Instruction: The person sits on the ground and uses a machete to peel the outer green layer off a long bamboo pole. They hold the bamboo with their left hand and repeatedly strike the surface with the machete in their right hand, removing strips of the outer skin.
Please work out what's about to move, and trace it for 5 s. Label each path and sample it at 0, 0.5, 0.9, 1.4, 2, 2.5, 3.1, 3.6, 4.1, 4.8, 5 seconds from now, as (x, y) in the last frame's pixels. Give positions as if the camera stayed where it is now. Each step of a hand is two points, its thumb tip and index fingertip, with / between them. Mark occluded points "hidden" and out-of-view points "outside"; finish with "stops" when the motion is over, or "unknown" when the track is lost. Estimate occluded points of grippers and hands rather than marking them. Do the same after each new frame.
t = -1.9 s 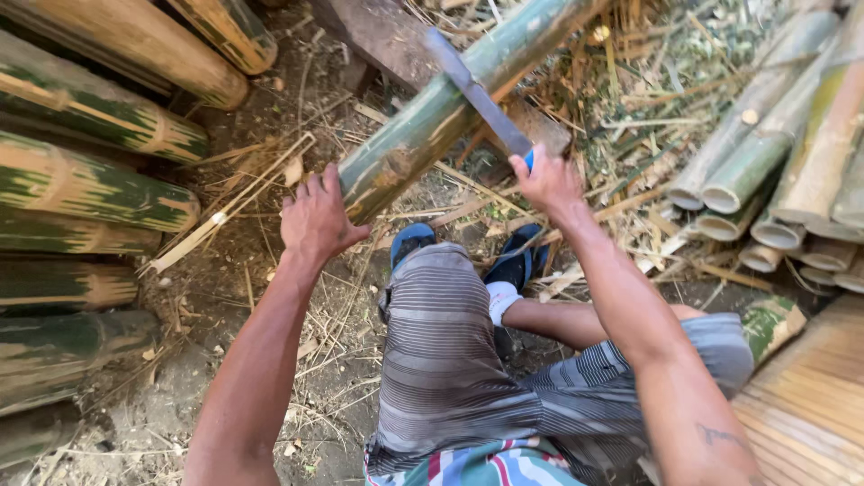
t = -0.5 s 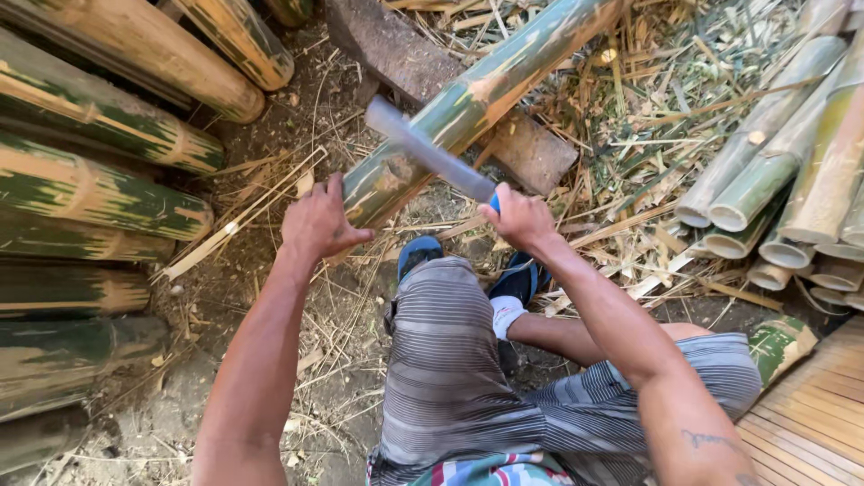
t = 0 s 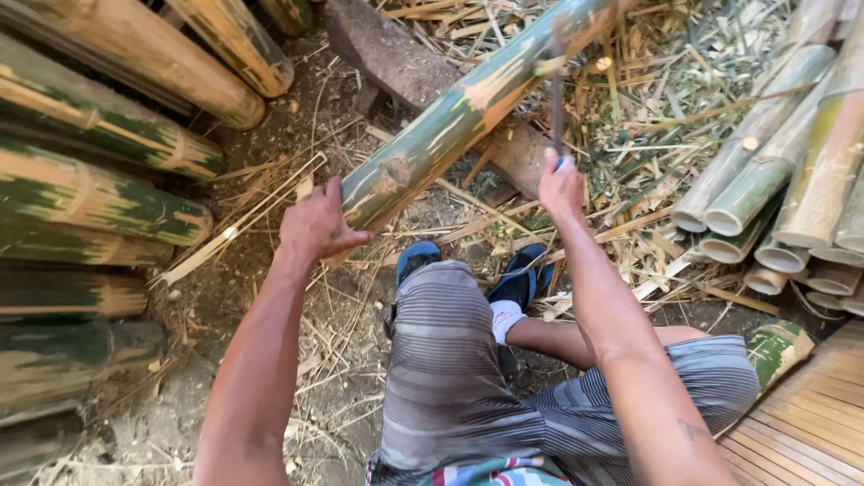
long bamboo pole: (479, 99) (483, 97) (471, 97) (468, 100) (490, 124) (489, 125) (491, 117) (487, 123) (485, 119) (488, 117) (476, 109)
machete with blue handle: (558, 97) (521, 81) (512, 112) (587, 119) (506, 124) (451, 193) (571, 106) (481, 153) (440, 194) (512, 143) (559, 129)
left hand: (372, 242)/(331, 184) (368, 235)/(333, 190) (363, 241)/(335, 177) (352, 230)/(333, 186) (390, 263)/(354, 194) (389, 262)/(356, 200) (386, 259)/(354, 201) (382, 261)/(355, 197) (375, 259)/(350, 196) (377, 258)/(356, 197) (365, 250)/(329, 170)
right hand: (545, 144)/(555, 161) (530, 143)/(546, 153) (532, 172)/(551, 173) (558, 150)/(554, 168) (534, 187)/(547, 194) (512, 209)/(535, 205) (582, 161)/(594, 179) (519, 209)/(541, 212) (504, 212)/(524, 212) (544, 202)/(564, 202) (566, 198)/(590, 199)

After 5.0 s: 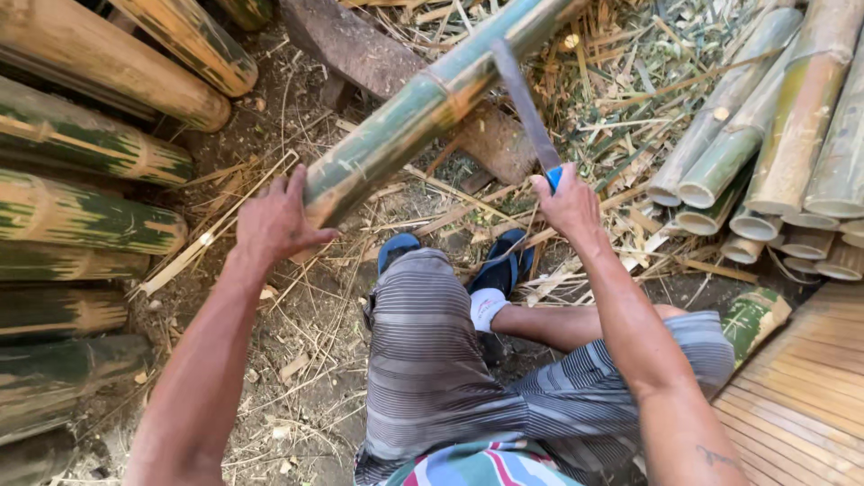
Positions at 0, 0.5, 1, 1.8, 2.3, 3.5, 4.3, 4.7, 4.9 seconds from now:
long bamboo pole: (440, 94) (446, 95) (445, 93) (449, 94) (445, 98) (445, 114) (449, 104) (449, 101) (458, 104)
machete with blue handle: (525, 111) (454, 114) (493, 79) (473, 103) (513, 94) (459, 118) (466, 116) (457, 121) (521, 101)
left hand: (339, 243)/(297, 165) (346, 235)/(302, 179) (353, 237)/(306, 182) (348, 232)/(300, 179) (344, 230)/(300, 185) (349, 249)/(308, 195) stops
right hand: (536, 179)/(561, 178) (482, 175)/(506, 174) (521, 133)/(538, 145) (505, 162)/(520, 173) (519, 151)/(531, 165) (488, 173)/(508, 181) (500, 172)/(517, 180) (500, 174)/(513, 186) (528, 153)/(541, 169)

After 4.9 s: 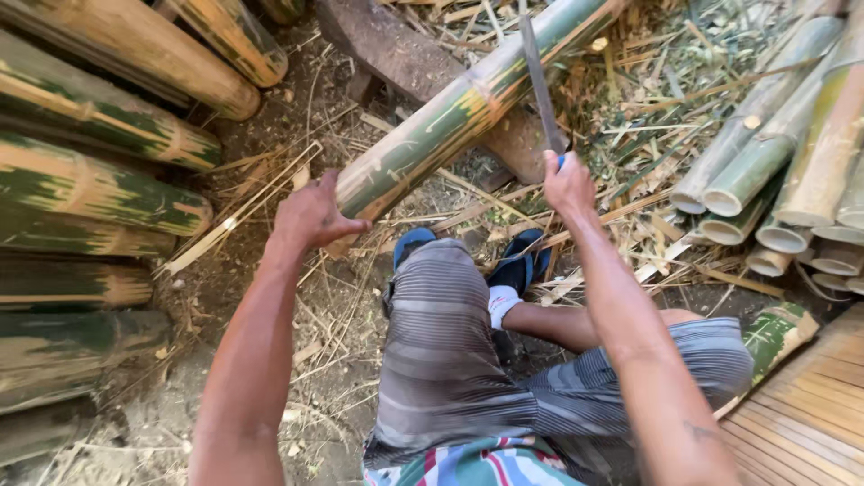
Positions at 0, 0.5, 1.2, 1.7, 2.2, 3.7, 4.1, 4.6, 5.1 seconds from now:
long bamboo pole: (479, 94) (484, 104) (484, 98) (482, 95) (476, 93) (477, 103) (487, 105) (478, 105) (477, 115)
machete with blue handle: (543, 94) (525, 111) (519, 99) (595, 96) (453, 144) (498, 130) (587, 96) (486, 135) (497, 147)
left hand: (367, 233)/(328, 175) (380, 240)/(341, 174) (380, 240)/(342, 185) (373, 231)/(337, 187) (373, 234)/(331, 168) (387, 246)/(342, 180) (391, 244)/(352, 180) (389, 241)/(353, 181) (393, 242)/(365, 188)
right hand: (546, 147)/(559, 164) (544, 169)/(557, 182) (533, 162)/(553, 171) (587, 153)/(593, 172) (502, 176)/(520, 181) (529, 183)/(543, 197) (584, 145)/(590, 166) (523, 190)/(543, 196) (551, 167)/(572, 179)

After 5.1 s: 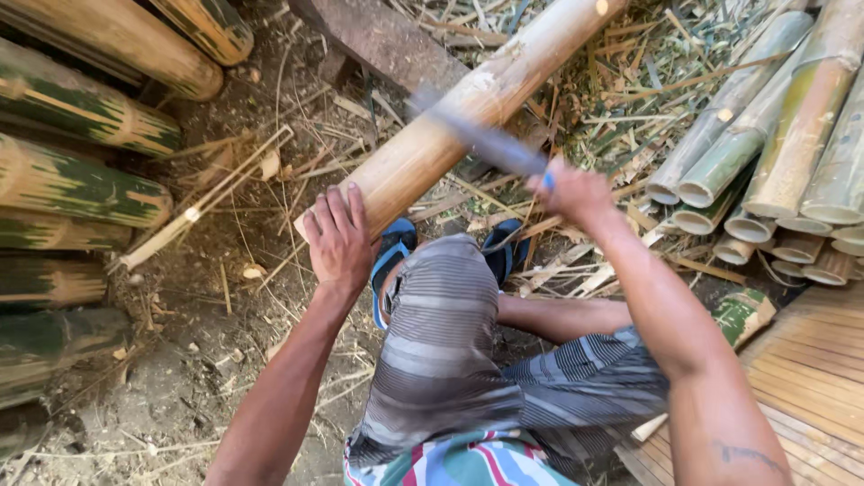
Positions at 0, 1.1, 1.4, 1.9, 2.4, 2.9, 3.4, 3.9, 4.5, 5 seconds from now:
long bamboo pole: (467, 108) (481, 106) (482, 99) (483, 91) (474, 79) (476, 69) (433, 139) (363, 186) (355, 184) (358, 176)
machete with blue handle: (486, 140) (517, 107) (551, 88) (536, 106) (540, 150) (539, 152) (517, 205) (530, 85) (493, 85) (462, 108)
left hand: (380, 239)/(350, 183) (369, 231)/(361, 199) (380, 233)/(360, 195) (388, 229)/(343, 166) (502, 116)/(483, 23) (493, 106)/(482, 22) (439, 189)/(405, 111) (357, 253)/(325, 177) (352, 246)/(323, 163) (349, 244)/(316, 164)
right hand: (541, 162)/(561, 174) (583, 134)/(601, 151) (574, 154)/(583, 168) (535, 175)/(542, 184) (512, 202)/(510, 217) (510, 203)/(509, 216) (500, 206)/(505, 217) (543, 167)/(562, 161) (525, 150)/(542, 159) (507, 164)/(527, 165)

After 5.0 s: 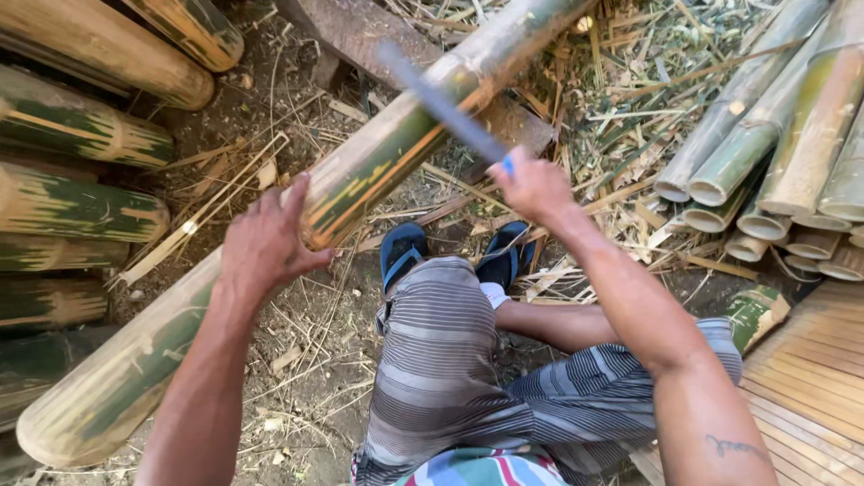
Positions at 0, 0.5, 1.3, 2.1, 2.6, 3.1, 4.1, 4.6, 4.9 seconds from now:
long bamboo pole: (340, 189) (342, 186) (340, 181) (345, 189) (354, 201) (362, 203) (359, 202) (383, 196) (383, 196)
machete with blue handle: (447, 113) (465, 117) (552, 73) (499, 95) (475, 115) (432, 161) (564, 96) (501, 105) (554, 80)
left hand: (334, 259)/(297, 179) (329, 257)/(295, 171) (327, 255)/(291, 167) (340, 244)/(308, 175) (353, 257)/(316, 179) (361, 264)/(325, 185) (360, 252)/(336, 181) (376, 257)/(342, 180) (379, 260)/(345, 186)
right hand: (495, 169)/(517, 169) (520, 148)/(540, 152) (561, 119)/(567, 141) (527, 160)/(544, 168) (517, 177)/(534, 187) (494, 210)/(517, 204) (572, 156)/(578, 173) (534, 168)/(552, 176) (567, 136)/(581, 154)

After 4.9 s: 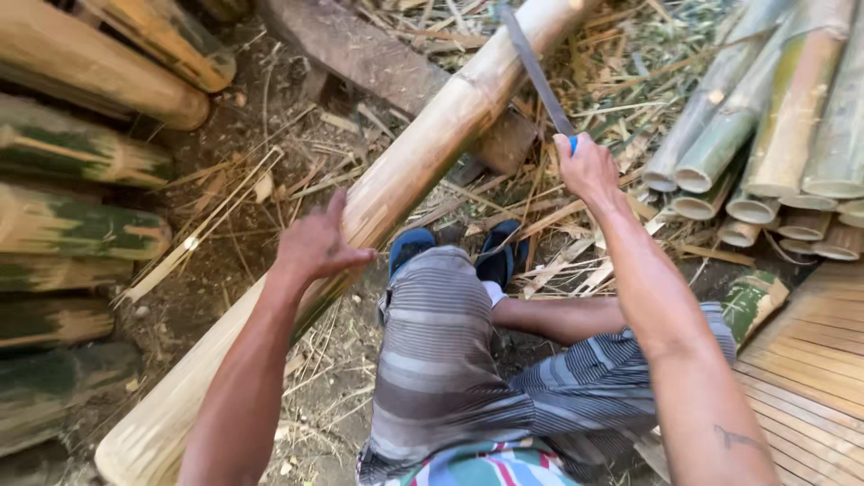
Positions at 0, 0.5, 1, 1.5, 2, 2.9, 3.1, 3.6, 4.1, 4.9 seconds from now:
long bamboo pole: (377, 197) (381, 202) (385, 199) (380, 199) (377, 199) (361, 169) (358, 170) (356, 175) stops
machete with blue handle: (537, 77) (520, 86) (488, 139) (518, 94) (527, 84) (492, 93) (419, 151) (527, 79) (482, 94) (468, 113)
left hand: (375, 260)/(339, 189) (379, 262)/(343, 191) (384, 261)/(346, 187) (380, 261)/(342, 189) (373, 256)/(339, 185) (338, 237)/(313, 158) (338, 237)/(311, 161) stops
right hand: (553, 130)/(568, 147) (550, 141)/(566, 157) (554, 154)/(569, 169) (542, 153)/(554, 169) (543, 151)/(550, 169) (514, 162)/(535, 161) (474, 204)/(495, 193) (550, 138)/(563, 153) (516, 147)/(533, 152) (524, 147)/(540, 154)

